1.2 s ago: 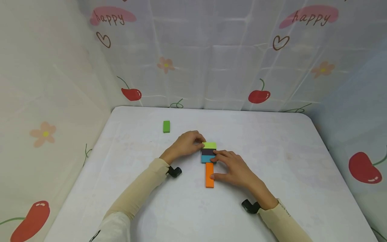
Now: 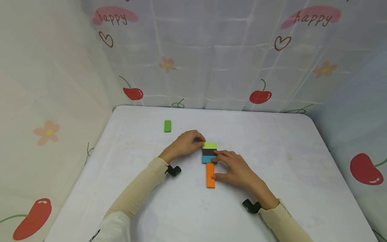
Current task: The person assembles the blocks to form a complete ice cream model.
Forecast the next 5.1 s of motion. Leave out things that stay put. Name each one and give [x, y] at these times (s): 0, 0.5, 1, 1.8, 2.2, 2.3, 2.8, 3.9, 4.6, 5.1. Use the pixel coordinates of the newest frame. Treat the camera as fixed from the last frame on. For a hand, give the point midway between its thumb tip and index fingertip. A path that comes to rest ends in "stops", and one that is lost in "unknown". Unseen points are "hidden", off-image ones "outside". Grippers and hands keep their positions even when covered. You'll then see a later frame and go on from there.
darker green block: [167, 126] [167, 126] [168, 125] [169, 126] [170, 126] [170, 126] [171, 126] [180, 128] [183, 128] [185, 129]
left hand: [206, 143] [193, 138] [171, 125] [169, 129] [168, 129] [169, 129] [169, 128] [178, 129] [180, 129] [183, 130]

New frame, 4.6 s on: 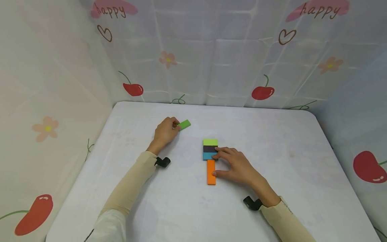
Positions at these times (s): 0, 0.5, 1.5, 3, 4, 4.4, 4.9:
darker green block: [184, 125] [186, 126] [190, 126] [200, 129] [206, 132] [208, 133] [210, 135]
left hand: [181, 126] [184, 127] [187, 128] [197, 130] [203, 133] [205, 133] [207, 134]

